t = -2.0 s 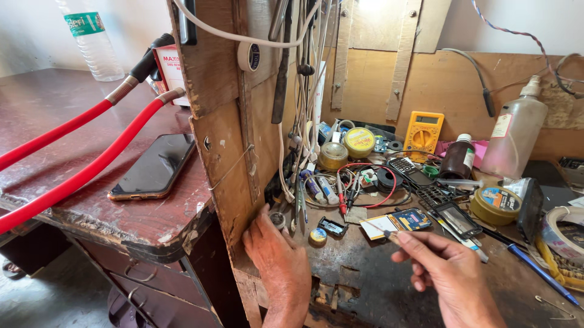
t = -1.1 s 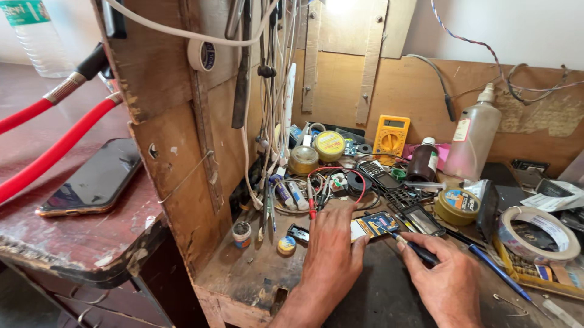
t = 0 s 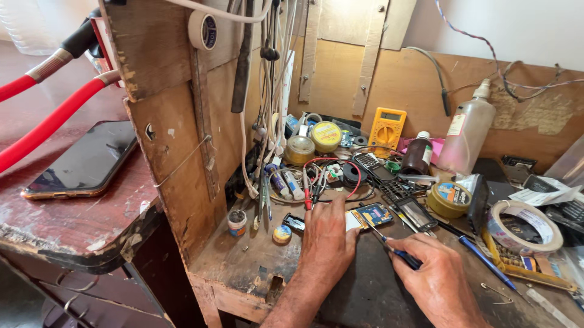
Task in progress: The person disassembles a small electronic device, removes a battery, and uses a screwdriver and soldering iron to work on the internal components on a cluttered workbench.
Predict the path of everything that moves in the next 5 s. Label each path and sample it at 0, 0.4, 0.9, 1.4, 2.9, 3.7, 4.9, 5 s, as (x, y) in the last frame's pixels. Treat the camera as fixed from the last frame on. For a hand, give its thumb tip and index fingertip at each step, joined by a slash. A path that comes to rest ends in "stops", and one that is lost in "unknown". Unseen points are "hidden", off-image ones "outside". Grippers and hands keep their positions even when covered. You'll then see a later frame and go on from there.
dark-handled screwdriver: (394, 249) (401, 245) (384, 240) (407, 244) (398, 244) (402, 238) (402, 232) (401, 231)
right hand: (392, 257)/(392, 242) (399, 251)/(399, 236) (399, 270)/(382, 243) (399, 250)/(400, 232) (396, 251)/(394, 234) (405, 234)/(408, 241) (390, 222)/(395, 227) (390, 225)/(394, 227)

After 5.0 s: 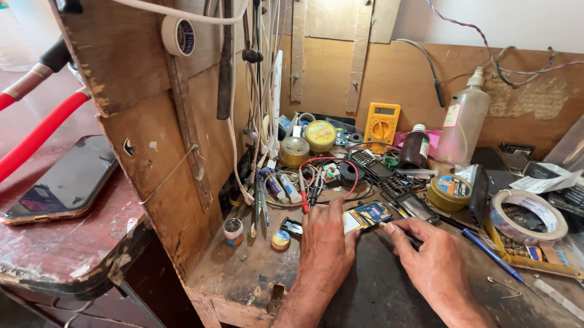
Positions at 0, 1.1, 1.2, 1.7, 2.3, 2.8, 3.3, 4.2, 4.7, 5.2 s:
dark-handled screwdriver: (401, 233) (399, 242) (396, 242) (393, 247) (391, 251) (402, 254) (406, 246) (395, 240) (400, 235) (397, 248)
right hand: (389, 227)/(394, 229) (387, 243)/(393, 231) (385, 242)/(390, 230) (388, 255)/(385, 236) (399, 272)/(393, 253) (397, 262)/(397, 245) (408, 245)/(408, 240) (398, 238)/(403, 239) (403, 233)/(408, 234) (394, 255)/(394, 238)

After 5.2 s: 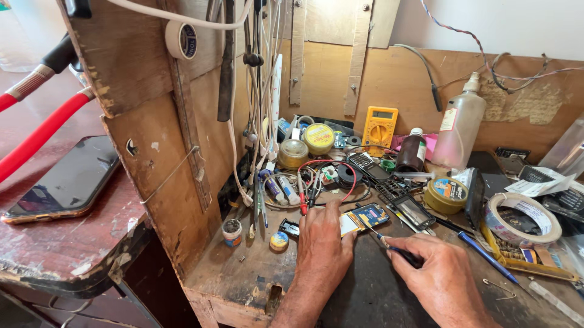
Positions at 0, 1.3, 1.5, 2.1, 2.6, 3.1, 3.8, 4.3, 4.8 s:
dark-handled screwdriver: (393, 249) (393, 242) (392, 248) (392, 245) (392, 248) (394, 249) (389, 247) (384, 240) (393, 246)
right hand: (390, 255)/(390, 238) (398, 242)/(399, 240) (394, 251)/(398, 245) (391, 247)/(396, 241) (393, 248)/(399, 240) (395, 252)/(400, 245) (387, 246)/(394, 240) (381, 238)/(386, 233) (394, 248)/(398, 241)

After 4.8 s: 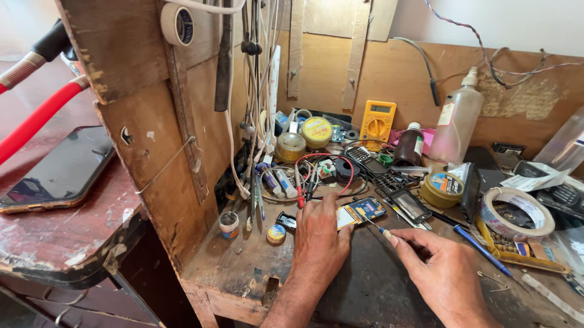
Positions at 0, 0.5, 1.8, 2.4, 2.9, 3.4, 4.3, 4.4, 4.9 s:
dark-handled screwdriver: (391, 238) (395, 242) (420, 231) (416, 230) (433, 232) (443, 225) (447, 240) stops
small yellow and blue jar lid: (276, 234) (276, 234) (268, 213) (251, 215) (238, 216) (229, 216) stops
phone circuit board with white display: (357, 212) (355, 216) (368, 218) (368, 218) (368, 218) (368, 212) (377, 212) stops
left hand: (348, 229)/(337, 196) (346, 231)/(334, 201) (291, 229)/(285, 207) (246, 232)/(257, 209) (265, 227)/(260, 200) (359, 228)/(351, 191) (385, 224)/(374, 185) (387, 224)/(374, 186) (384, 220)/(368, 185)
right hand: (393, 240)/(396, 233) (394, 247)/(399, 238) (429, 234)/(436, 226) (432, 235)/(439, 226) (449, 230)/(457, 223) (461, 228)/(471, 219) outside outside outside

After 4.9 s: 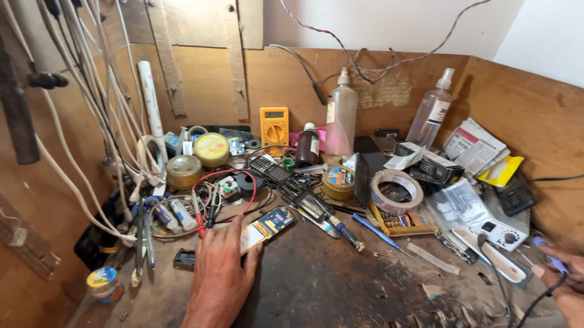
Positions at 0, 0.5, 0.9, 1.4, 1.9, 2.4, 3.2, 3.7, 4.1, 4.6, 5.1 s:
purple soldering iron: (553, 258) (450, 241) (322, 220) (288, 240) (283, 245) (279, 248) (284, 255) (290, 262) (296, 264) (298, 249) (301, 249)
phone circuit board with white display: (262, 230) (255, 227) (246, 229) (246, 229) (247, 228) (247, 230) (246, 232) (246, 233) (246, 232) (251, 229) (255, 229)
left hand: (258, 246)/(238, 212) (239, 244)/(219, 212) (227, 251)/(208, 221) (226, 252)/(201, 218) (226, 252)/(204, 215) (226, 254)/(203, 216) (223, 255)/(201, 219) (224, 256)/(202, 220) (225, 256)/(203, 221) (231, 253)/(210, 219) (240, 250)/(217, 220)
right hand: (527, 259)/(534, 237) (483, 223)/(489, 206) (336, 220)/(332, 202) (284, 240)/(285, 235) (281, 243)/(281, 232) (277, 247)/(277, 234) (281, 252)/(281, 242) (288, 257)/(287, 248) (295, 255)/(293, 246) (291, 247)/(290, 237) (292, 248)/(292, 236)

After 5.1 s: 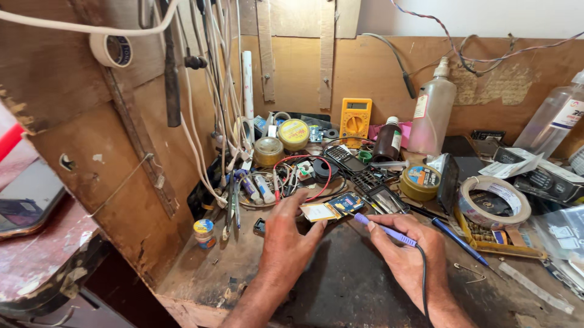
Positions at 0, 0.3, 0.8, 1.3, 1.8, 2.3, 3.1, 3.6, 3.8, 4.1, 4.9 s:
purple soldering iron: (385, 231) (385, 230) (386, 229) (385, 231) (382, 231) (381, 231) (381, 232) (381, 233) (381, 234) (382, 236) (391, 242)
left hand: (322, 222)/(304, 192) (314, 196)/(300, 190) (327, 201)/(323, 198) (326, 207)/(318, 203) (327, 205)/(316, 201) (326, 206)/(316, 205) (327, 205)/(311, 193) (326, 201)/(309, 192) (327, 199)/(307, 193) (325, 198)/(307, 192) (322, 200)/(306, 193)
right hand: (373, 230)/(373, 220) (372, 230)/(372, 220) (374, 228)/(374, 217) (371, 229)/(373, 217) (368, 229)/(370, 217) (368, 229)/(369, 218) (368, 231)/(369, 219) (367, 231)/(369, 220) (367, 233)/(369, 221) (368, 234)/(369, 223) (378, 238)/(377, 233)

